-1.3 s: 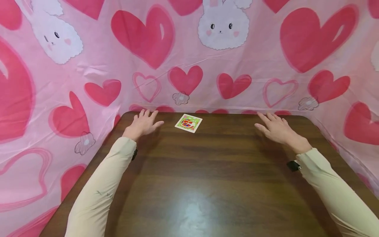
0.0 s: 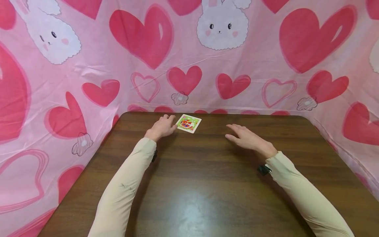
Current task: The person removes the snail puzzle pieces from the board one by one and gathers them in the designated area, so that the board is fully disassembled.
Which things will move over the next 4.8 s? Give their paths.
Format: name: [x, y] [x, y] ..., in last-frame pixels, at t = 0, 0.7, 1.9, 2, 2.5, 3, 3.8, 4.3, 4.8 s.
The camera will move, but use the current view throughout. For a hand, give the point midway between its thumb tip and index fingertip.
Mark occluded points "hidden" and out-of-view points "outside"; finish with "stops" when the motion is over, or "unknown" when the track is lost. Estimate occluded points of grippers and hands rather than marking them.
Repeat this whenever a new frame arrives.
snail puzzle board: [188, 123] [189, 123] [191, 125] [190, 125] [192, 127] [193, 129] [196, 132] [200, 136] [206, 141]
left hand: [175, 121] [181, 123] [185, 128] [185, 128] [185, 132] [186, 134] [190, 138] [193, 141] [198, 148]
right hand: [228, 131] [220, 136] [209, 137] [209, 137] [206, 135] [202, 135] [201, 137] [206, 140] [214, 148]

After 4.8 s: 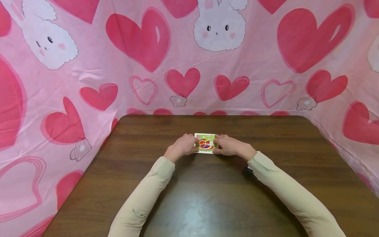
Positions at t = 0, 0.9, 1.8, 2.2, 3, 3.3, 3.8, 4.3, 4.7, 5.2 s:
snail puzzle board: [205, 144] [212, 149] stops
left hand: [197, 150] [203, 161] [204, 152] [204, 147] [205, 149] [205, 149] [205, 150] [205, 149] [207, 145] [206, 145]
right hand: [213, 150] [221, 152] stops

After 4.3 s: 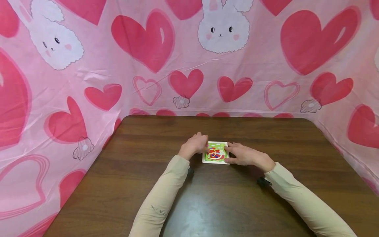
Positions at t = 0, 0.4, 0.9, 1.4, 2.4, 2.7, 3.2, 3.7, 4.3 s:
green and pink puzzle piece: hidden hidden hidden [209, 145] [193, 137] [186, 138] [179, 141] [175, 145] [174, 145]
left hand: [208, 150] [209, 146] [209, 146] [212, 144] [193, 136] [186, 136] [178, 139] [174, 143] [172, 144]

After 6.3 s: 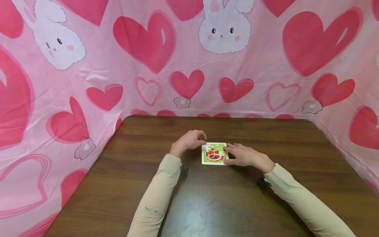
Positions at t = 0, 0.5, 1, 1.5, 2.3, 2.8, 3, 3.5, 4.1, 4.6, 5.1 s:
green puzzle edge piece: [214, 146] [214, 146] [214, 146] [214, 146] hidden hidden hidden [216, 147] [215, 146] [211, 144] [200, 142]
left hand: [206, 142] [211, 147] [213, 147] [214, 148] [215, 149] [216, 146] [216, 144] [215, 145] [218, 144] [211, 141] [199, 140]

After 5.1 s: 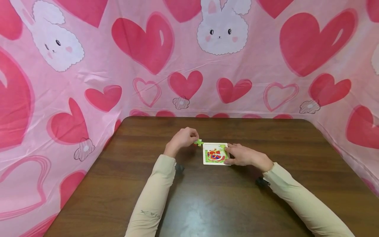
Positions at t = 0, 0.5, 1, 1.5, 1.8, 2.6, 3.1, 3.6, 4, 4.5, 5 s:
green puzzle edge piece: [198, 142] [190, 143] [187, 146] stops
left hand: [198, 140] [189, 141] [186, 144] [185, 145] [185, 146] [191, 138] [205, 139] [217, 143] [221, 148] stops

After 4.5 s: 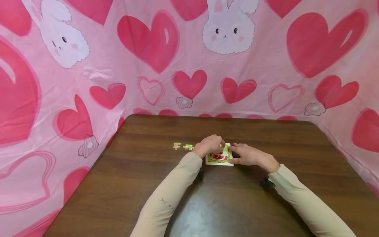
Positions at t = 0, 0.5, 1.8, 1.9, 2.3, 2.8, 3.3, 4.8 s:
green puzzle corner piece: [226, 147] [226, 147] [227, 148] [227, 147] [226, 147] [224, 145] [215, 143] [200, 147]
left hand: [224, 149] [225, 150] [226, 147] [226, 147] [225, 148] [225, 146] [217, 142] [200, 145]

